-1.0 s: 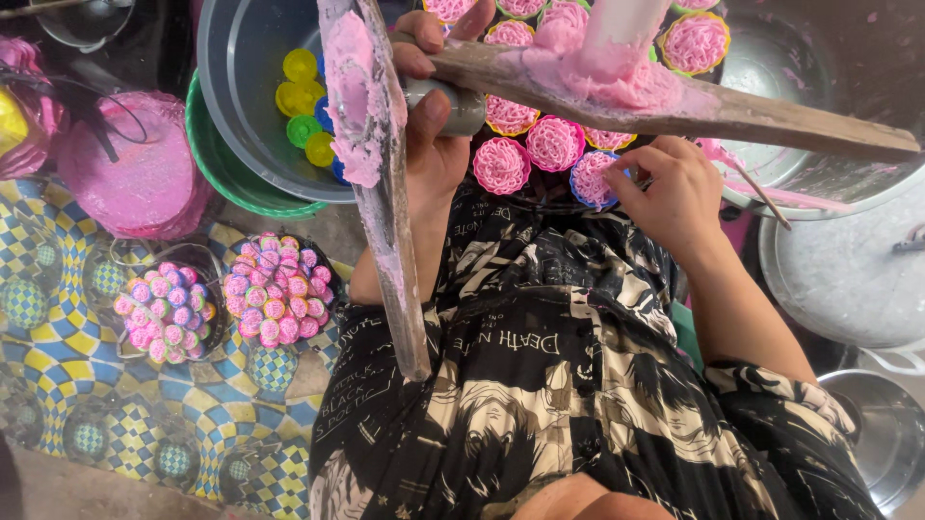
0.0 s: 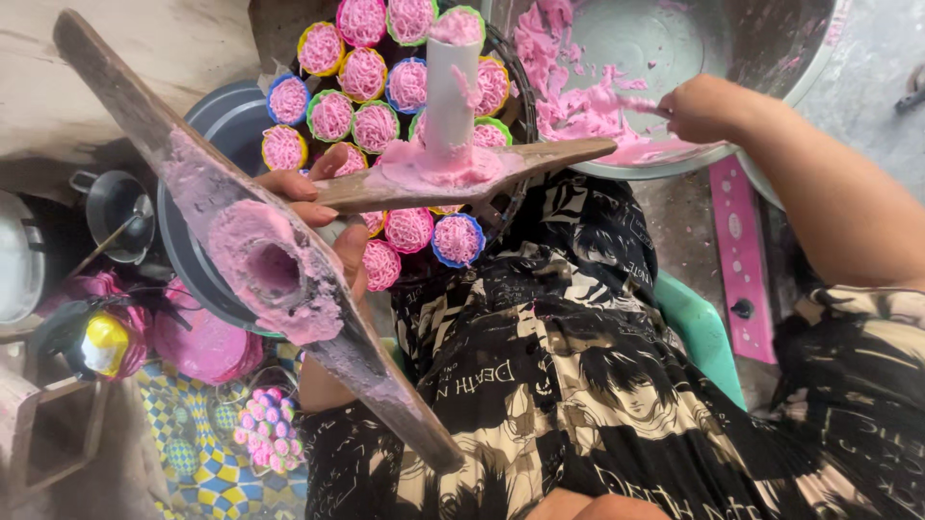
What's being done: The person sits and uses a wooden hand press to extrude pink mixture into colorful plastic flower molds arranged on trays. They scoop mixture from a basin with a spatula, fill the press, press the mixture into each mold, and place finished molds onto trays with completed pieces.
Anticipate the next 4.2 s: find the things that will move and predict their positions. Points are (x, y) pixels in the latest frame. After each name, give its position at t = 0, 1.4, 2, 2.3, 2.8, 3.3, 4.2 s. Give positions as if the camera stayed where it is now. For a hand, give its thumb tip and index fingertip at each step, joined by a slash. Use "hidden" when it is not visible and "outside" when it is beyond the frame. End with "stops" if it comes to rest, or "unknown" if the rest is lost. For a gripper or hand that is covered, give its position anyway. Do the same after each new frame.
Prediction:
wooden press handle with metal barrel: (272, 263) (474, 229) (472, 234) (475, 235) (478, 229) (494, 133) (509, 117)
wooden press handle with white plunger: (448, 170) (529, 157) (526, 161) (528, 162) (528, 161) (559, 178) hidden
dough-coated spatula: (639, 105) hidden hidden hidden (639, 124) (726, 39) (627, 124)
lump of pink dough: (585, 113) (581, 127) (587, 129) (581, 127) (591, 120) (642, 0) (471, 143)
left hand: (368, 206)/(328, 206) (493, 205)/(495, 185) (494, 215)/(498, 191) (494, 221)/(501, 197) (501, 219)/(507, 198) (506, 143)/(465, 82) (512, 133)/(501, 101)
right hand: (677, 126)/(669, 124) (607, 155)/(618, 152) (634, 155)/(642, 152) (620, 149)/(625, 147) (656, 127)/(658, 120) (804, 76)/(738, 89) (728, 136)/(726, 103)

